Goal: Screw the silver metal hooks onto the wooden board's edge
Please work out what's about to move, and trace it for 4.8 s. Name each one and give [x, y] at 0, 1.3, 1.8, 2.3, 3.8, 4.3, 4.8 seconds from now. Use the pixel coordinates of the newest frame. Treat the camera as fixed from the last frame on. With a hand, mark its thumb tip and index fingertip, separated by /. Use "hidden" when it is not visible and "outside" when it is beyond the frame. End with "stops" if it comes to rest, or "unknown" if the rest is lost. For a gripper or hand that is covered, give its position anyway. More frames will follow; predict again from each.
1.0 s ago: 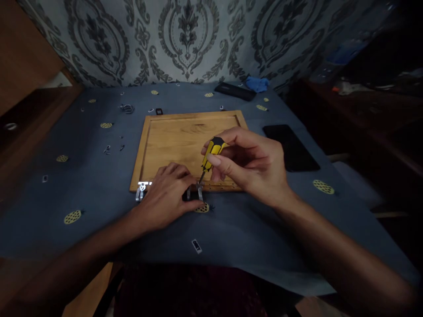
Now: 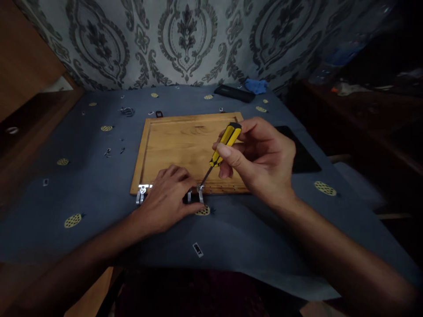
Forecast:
yellow and black screwdriver: [220, 153] [214, 159] [224, 157] [218, 159] [209, 157] [190, 150] [198, 149]
right hand: [211, 150]/[229, 146] [198, 168]/[218, 159] [215, 147]/[224, 155] [203, 158]/[215, 158] [197, 162]/[214, 160] [176, 155]/[196, 152] [182, 154]/[208, 151]

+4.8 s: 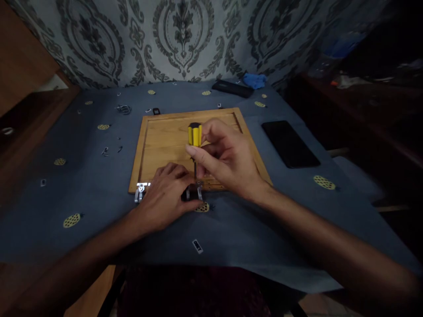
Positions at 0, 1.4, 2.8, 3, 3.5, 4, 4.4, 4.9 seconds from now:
yellow and black screwdriver: [195, 145] [203, 148] [203, 162] stops
left hand: [201, 202]/[197, 185] [202, 202]/[198, 185] [202, 202]/[196, 187] [202, 202]/[195, 187] [202, 199]/[195, 187] [196, 181]/[201, 186] stops
right hand: [178, 151]/[205, 147] [188, 153]/[212, 150] [218, 186]/[202, 182] [216, 194]/[199, 190] [211, 196]/[198, 192] stops

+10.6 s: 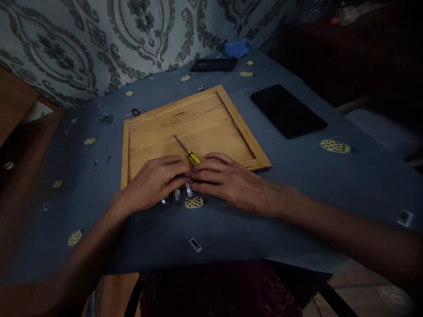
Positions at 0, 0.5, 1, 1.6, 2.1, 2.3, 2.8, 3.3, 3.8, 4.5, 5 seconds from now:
yellow and black screwdriver: [190, 155] [190, 155] [190, 155] [190, 155] [190, 155] [190, 155] [190, 155] [190, 155] [190, 155] [188, 154] [210, 119]
left hand: [189, 176]/[189, 180] [187, 177]/[189, 178] [187, 176]/[189, 179] [189, 176]/[187, 179] [188, 175]/[189, 178] [181, 169]/[183, 172] [187, 198]/[180, 180] [197, 201]/[183, 183] [195, 197]/[184, 185] stops
right hand: [199, 190]/[187, 188] [203, 190]/[188, 187] [201, 191]/[187, 188] [201, 190]/[187, 188] [200, 189]/[187, 189] [201, 190]/[186, 190] [202, 186]/[188, 187] [200, 191]/[188, 189] [202, 189]/[186, 190] [202, 169]/[193, 171] [197, 92]/[206, 103]

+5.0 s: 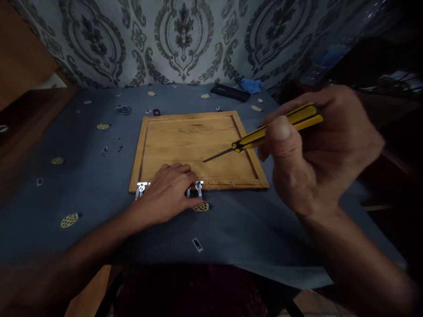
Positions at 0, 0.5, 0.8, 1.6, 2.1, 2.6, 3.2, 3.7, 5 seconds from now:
yellow and black screwdriver: [254, 139] [236, 164] [232, 165] [217, 161] [206, 151] [205, 154] [210, 157] [216, 156] [210, 148]
right hand: [267, 120]/[261, 128] [250, 151]/[245, 154] [244, 152]/[239, 156] [214, 153]/[211, 150] [196, 152]/[209, 147] [197, 154]/[198, 149] [200, 157]/[207, 153] [207, 150]/[221, 154] [195, 146]/[218, 147]

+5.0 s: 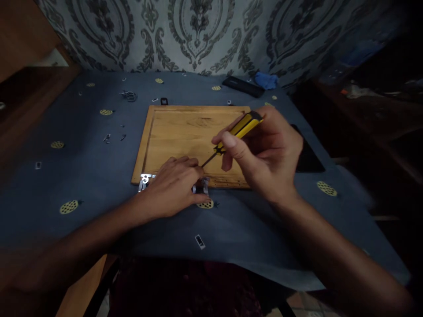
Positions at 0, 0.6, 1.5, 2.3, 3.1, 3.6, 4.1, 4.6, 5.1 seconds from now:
yellow and black screwdriver: [227, 142] [232, 151] [218, 149] [235, 149] [227, 154] [222, 150] [225, 152] [236, 150] [229, 155]
right hand: [215, 138]/[237, 142] [227, 145]/[238, 149] [205, 152]/[215, 147] [230, 137]/[250, 144] [217, 158]/[220, 147] [206, 152]/[226, 150] [209, 158]/[226, 150] [227, 142]/[232, 143] [214, 162]/[225, 156]

